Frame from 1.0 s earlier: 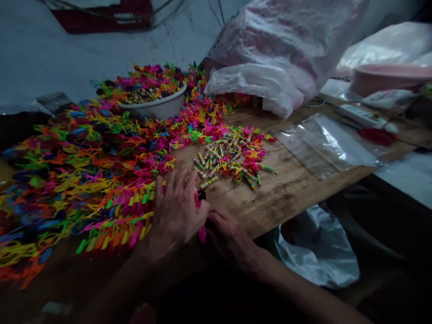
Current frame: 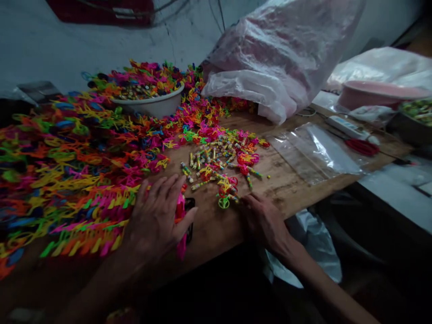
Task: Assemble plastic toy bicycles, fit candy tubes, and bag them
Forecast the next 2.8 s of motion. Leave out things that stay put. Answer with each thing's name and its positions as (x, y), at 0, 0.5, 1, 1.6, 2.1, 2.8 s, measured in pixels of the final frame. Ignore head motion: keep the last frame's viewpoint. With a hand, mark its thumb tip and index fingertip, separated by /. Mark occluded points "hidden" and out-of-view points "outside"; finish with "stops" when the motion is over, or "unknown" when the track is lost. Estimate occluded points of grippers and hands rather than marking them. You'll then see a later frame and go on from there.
green toy bicycle: (225, 194) (234, 167) (203, 199) (199, 198) (193, 202) (189, 204)
left hand: (193, 209)/(186, 179) (195, 209)/(188, 179) (179, 188)/(182, 171) (184, 189)/(189, 187) (185, 188)/(191, 187) (116, 173)/(121, 154)
right hand: (245, 205)/(240, 203) (237, 182)/(237, 188) (202, 209)/(201, 210) (200, 205)/(197, 205) (197, 205)/(192, 205) (193, 209)/(187, 209)

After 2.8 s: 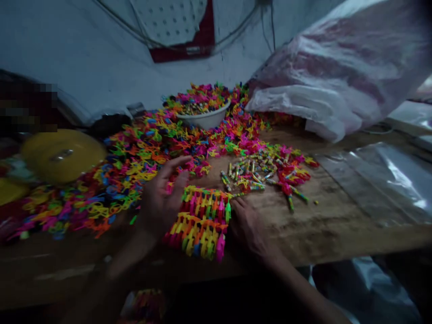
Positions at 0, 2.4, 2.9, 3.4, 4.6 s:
clear plastic bag: (378, 183) (392, 173) (309, 156) (306, 159) (116, 191)
right hand: (230, 215)/(225, 213) (376, 159)/(374, 164) (309, 172)/(304, 166) (314, 156)/(303, 166) unknown

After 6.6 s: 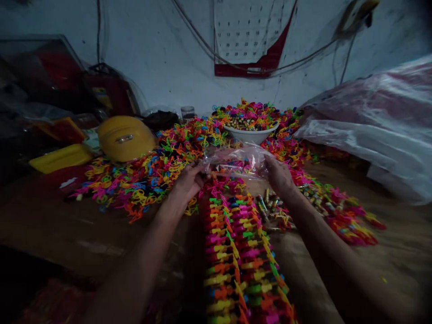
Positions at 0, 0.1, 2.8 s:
stacked rows of toy bicycles: (242, 252) (242, 252) (247, 319)
clear plastic bag: (235, 162) (231, 167) (246, 236)
right hand: (264, 155)/(260, 168) (258, 163)/(256, 176) (288, 277)/(283, 258)

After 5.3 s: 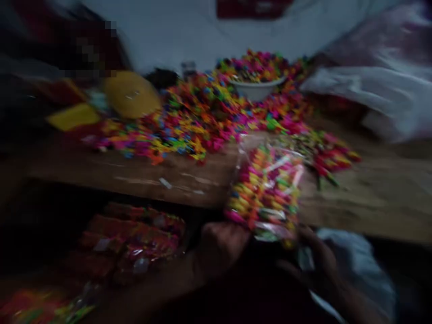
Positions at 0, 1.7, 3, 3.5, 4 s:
stacked rows of toy bicycles: (266, 193) (254, 159) stops
clear plastic bag: (267, 187) (255, 164) stops

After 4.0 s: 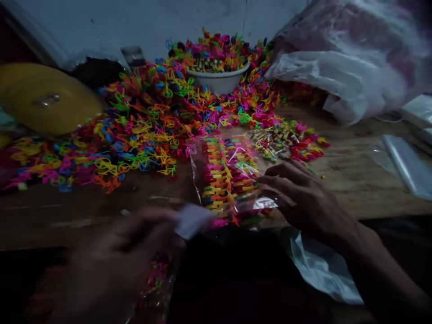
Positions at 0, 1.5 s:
stacked rows of toy bicycles: (229, 180) (241, 167)
small white paper label: (194, 220) (244, 185)
left hand: (163, 216)/(164, 216) (247, 214)/(250, 202)
right hand: (267, 194)/(255, 185) (277, 210)/(271, 212)

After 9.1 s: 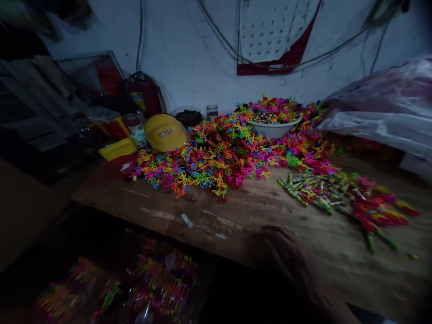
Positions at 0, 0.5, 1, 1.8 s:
right hand: (269, 243)/(258, 235) (228, 184)/(227, 187) (224, 185)/(223, 187) (295, 212)/(287, 215)

